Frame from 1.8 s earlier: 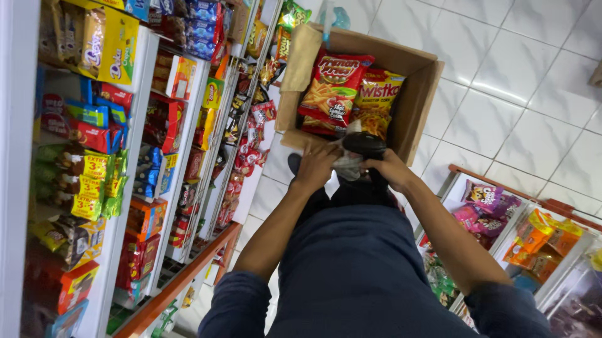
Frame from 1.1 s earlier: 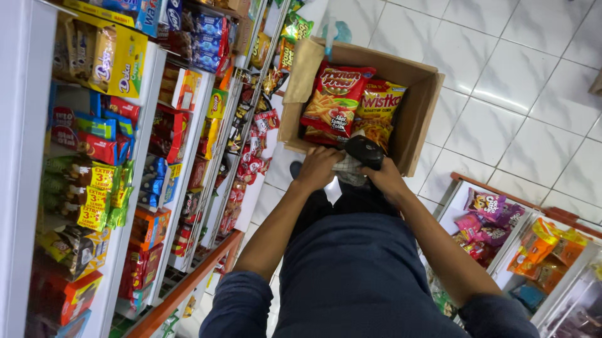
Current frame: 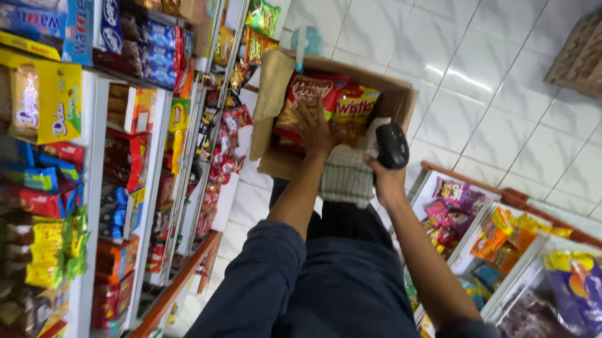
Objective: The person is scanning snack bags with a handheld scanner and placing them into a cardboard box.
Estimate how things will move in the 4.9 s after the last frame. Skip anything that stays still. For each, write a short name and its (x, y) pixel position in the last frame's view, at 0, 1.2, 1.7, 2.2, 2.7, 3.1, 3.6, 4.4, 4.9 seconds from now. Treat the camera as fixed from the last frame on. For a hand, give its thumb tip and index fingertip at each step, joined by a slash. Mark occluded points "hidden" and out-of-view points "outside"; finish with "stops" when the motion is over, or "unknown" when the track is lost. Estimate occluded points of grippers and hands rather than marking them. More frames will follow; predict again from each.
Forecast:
black handheld barcode scanner: (391, 146) (302, 183) (273, 246) (264, 299) (242, 326) (286, 278) (291, 257) (341, 196) (327, 212)
green and white checked cloth: (349, 172) (323, 134) (274, 206) (262, 265) (240, 291) (277, 292) (274, 258) (324, 215) (314, 220)
red French Fries snack bag: (309, 105) (287, 164) (265, 235) (241, 265) (209, 273) (229, 273) (254, 278) (260, 221) (242, 210)
left hand: (345, 133)/(316, 97) (294, 197)/(279, 160) (275, 259)/(256, 217) (247, 291)/(230, 248) (218, 296)/(212, 263) (212, 284)/(220, 262) (243, 283)/(256, 259) (243, 237)/(243, 215) (246, 232)/(234, 211)
right hand: (365, 157)/(377, 146) (313, 207)/(293, 166) (281, 256)/(261, 240) (265, 303)/(251, 291) (248, 324)/(232, 316) (270, 293)/(270, 275) (275, 270)/(277, 257) (326, 203)/(332, 197) (313, 221)/(319, 213)

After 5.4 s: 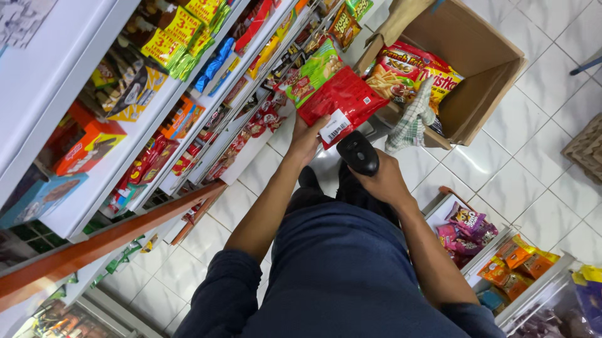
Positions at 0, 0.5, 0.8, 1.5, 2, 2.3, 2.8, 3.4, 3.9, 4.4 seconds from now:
black handheld barcode scanner: (358, 153) (351, 139) (334, 95) outside hidden hidden hidden hidden hidden outside
red French Fries snack bag: (332, 95) (299, 87) (261, 82) outside hidden hidden hidden hidden hidden hidden
left hand: (327, 117)/(315, 98) (314, 132)/(286, 104) (285, 151)/(252, 108) (45, 103)/outside unknown
right hand: (350, 168)/(357, 157) (330, 148)/(346, 130) (295, 122)/(314, 91) (227, 43)/outside unknown

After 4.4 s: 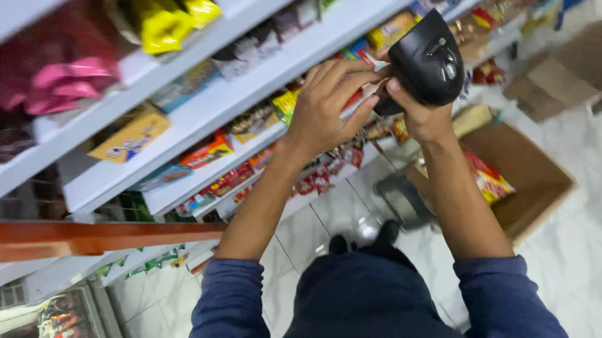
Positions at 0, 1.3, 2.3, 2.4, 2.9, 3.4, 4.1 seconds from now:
black handheld barcode scanner: (426, 62) (503, 188) (537, 197) (551, 210) (537, 226) (587, 243) (576, 174)
green and white checked cloth: hidden (482, 164) (526, 182) (530, 194) (520, 214) (557, 210) (592, 161)
yellow and black Twistko snack bag: (492, 186) (492, 186) (492, 186) (492, 186) (469, 185) (483, 187) (517, 153)
left hand: (374, 102)/(374, 80) (439, 162)/(438, 157) (494, 169)/(494, 160) (471, 177)/(469, 170) (443, 201)/(445, 186) (478, 178)/(466, 175) (494, 154)/(499, 157)
right hand: (387, 84)/(391, 61) (486, 190)/(487, 186) (514, 197)/(520, 196) (523, 207)/(526, 210) (512, 224)/(521, 220) (553, 230)/(576, 231) (547, 171)/(555, 174)

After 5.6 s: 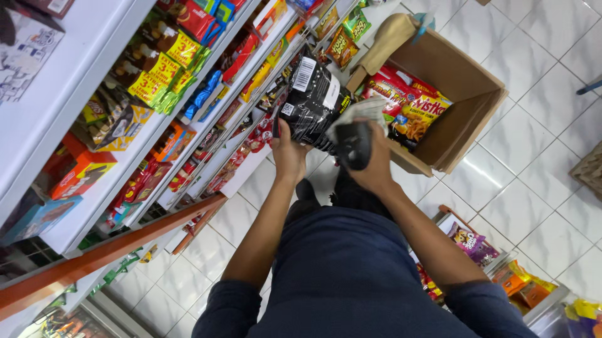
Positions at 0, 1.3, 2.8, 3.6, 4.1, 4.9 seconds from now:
black handheld barcode scanner: (353, 145) (404, 126) (398, 150) (296, 199) (314, 179) (356, 148)
green and white checked cloth: (360, 116) (353, 179) (329, 201) (246, 186) (283, 166) (341, 160)
yellow and black Twistko snack bag: (313, 103) (329, 146) (299, 164) (275, 155) (293, 145) (315, 129)
left hand: (282, 121)/(291, 111) (328, 174)/(342, 155) (302, 176)/(285, 148) (300, 195)/(284, 150) (309, 178)/(295, 141) (316, 150)/(299, 127)
right hand: (343, 155)/(357, 124) (387, 135)/(392, 119) (366, 171)/(379, 139) (304, 207)/(295, 185) (321, 193)/(319, 169) (363, 166)/(367, 142)

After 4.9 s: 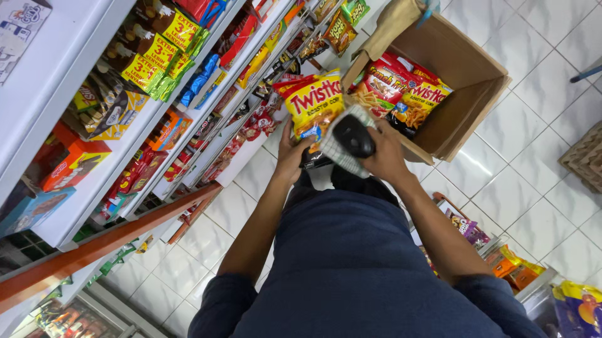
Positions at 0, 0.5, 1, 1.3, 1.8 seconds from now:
black handheld barcode scanner: (354, 136) (401, 70) (383, 80) (394, 75) (355, 96)
green and white checked cloth: (344, 144) (377, 62) (365, 88) (371, 77) (371, 77)
yellow and black Twistko snack bag: (315, 115) (311, 124) (320, 120) (327, 115) (312, 95)
left hand: (313, 139)/(296, 115) (306, 143)/(283, 125) (317, 136)/(296, 120) (322, 131)/(303, 116) (324, 123)/(294, 115)
right hand: (360, 155)/(364, 131) (384, 91)/(393, 73) (374, 91)/(376, 91) (382, 89)/(385, 88) (338, 118)/(341, 103)

